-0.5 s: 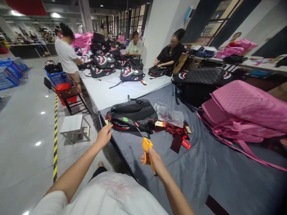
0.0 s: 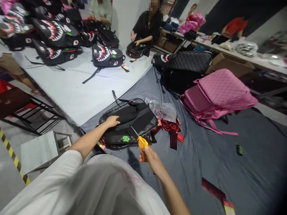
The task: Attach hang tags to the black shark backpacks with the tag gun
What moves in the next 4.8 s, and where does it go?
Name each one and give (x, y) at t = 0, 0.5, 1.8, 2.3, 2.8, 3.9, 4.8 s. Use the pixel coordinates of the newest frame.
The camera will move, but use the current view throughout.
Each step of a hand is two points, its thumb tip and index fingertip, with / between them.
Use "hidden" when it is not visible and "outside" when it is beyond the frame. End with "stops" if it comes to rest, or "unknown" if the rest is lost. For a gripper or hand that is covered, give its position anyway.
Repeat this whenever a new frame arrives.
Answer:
orange gun tool with metal nozzle: (143, 144) (135, 125) (140, 128) (158, 135) (170, 141) (136, 165) (131, 155)
black shark backpack with green banknote print: (128, 124) (129, 122) (131, 124) (129, 121) hidden (133, 122) (136, 121)
left hand: (120, 123)/(119, 119) (121, 116)/(121, 121) (115, 113)/(110, 114) (128, 150)/(134, 139) unknown
right hand: (146, 146)/(141, 148) (130, 129)/(130, 136) (144, 123)/(143, 129) (161, 131)/(162, 138) (167, 145)/(168, 154) (134, 170)/(138, 171) (128, 158)/(133, 155)

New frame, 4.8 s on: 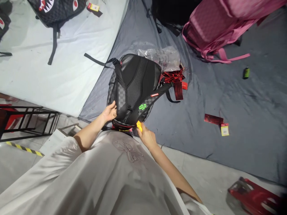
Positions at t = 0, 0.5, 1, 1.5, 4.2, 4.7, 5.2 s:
orange gun tool with metal nozzle: (139, 126) (144, 125) (151, 129) (148, 148) hidden (149, 127) (150, 102)
black shark backpack with green banknote print: (134, 90) (135, 88) (139, 90) (140, 87) (153, 101) (141, 91) (129, 91)
left hand: (114, 102)/(120, 104) (114, 100)/(121, 104) (116, 100)/(122, 105) (117, 96)/(129, 102) (163, 125)/(153, 121) (149, 90)/(136, 95) (124, 85)/(119, 96)
right hand: (138, 130)/(141, 125) (143, 130)/(147, 128) (148, 131)/(151, 130) (147, 149)/(146, 147) unknown

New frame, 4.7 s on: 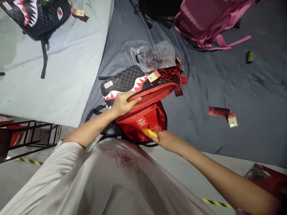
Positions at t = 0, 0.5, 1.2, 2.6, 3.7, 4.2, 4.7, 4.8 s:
orange gun tool with metal nozzle: (150, 133) (148, 106) (138, 122) (170, 121) (180, 129) (173, 150) (249, 214) (273, 214)
black shark backpack with green banknote print: (135, 102) (123, 103) (127, 101) (129, 104) (132, 110) (143, 116) outside outside
left hand: (143, 101)/(131, 106) (117, 98)/(114, 109) (133, 100)/(126, 108) (136, 105)/(125, 109) (109, 111)/(99, 106) (124, 116)/(120, 109) (279, 132)/(285, 121) (270, 121)/(276, 114)
right hand: (145, 135)/(150, 136) (145, 111)/(150, 111) (140, 125)/(144, 122) (166, 125)/(172, 128) (169, 127)/(171, 129) (163, 148)/(166, 141) (261, 205)/(267, 208) (271, 203)/(279, 206)

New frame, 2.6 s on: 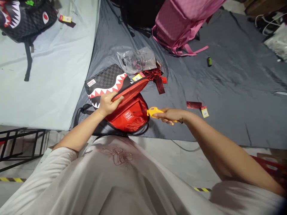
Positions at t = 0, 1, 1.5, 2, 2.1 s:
orange gun tool with metal nozzle: (155, 112) (164, 120) (160, 139) (222, 185) (237, 181)
black shark backpack with green banknote print: (117, 97) (122, 106) (132, 111) (269, 148) (278, 153)
left hand: (123, 97)/(114, 102) (100, 108)/(90, 105) (115, 112)/(110, 107) (230, 114)/(233, 106) (225, 107)/(228, 102)
right hand: (151, 116)/(156, 119) (155, 119)/(157, 120) (152, 138)/(153, 132) (228, 175)/(233, 177) (235, 172)/(240, 174)

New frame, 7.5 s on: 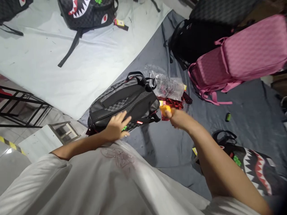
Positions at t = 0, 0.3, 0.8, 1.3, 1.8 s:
orange gun tool with metal nozzle: (165, 110) (169, 125) (179, 124) (152, 140) (125, 145)
black shark backpack with green clover: (123, 107) (125, 108) (131, 105) stops
left hand: (128, 132)/(129, 116) (128, 122)/(128, 117) (134, 121)/(134, 111) (134, 115)/(134, 109) (106, 98)/(108, 101)
right hand: (160, 113)/(161, 119) (172, 122)/(173, 130) (177, 127)/(173, 129) (153, 141)/(150, 144) (122, 148)/(124, 151)

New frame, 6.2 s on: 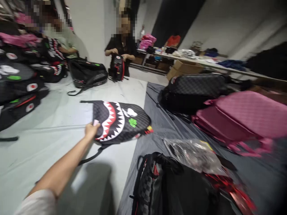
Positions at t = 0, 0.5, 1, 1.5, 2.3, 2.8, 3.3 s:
black shark backpack with green clover: (179, 188) (179, 188) (179, 188) outside outside outside outside
black shark backpack with green clover: (120, 121) (145, 132) (146, 123) (182, 119) stops
left hand: (98, 126)/(96, 125) (119, 133)/(118, 136) (139, 133)/(137, 133) (192, 184)/(185, 164) outside outside unknown

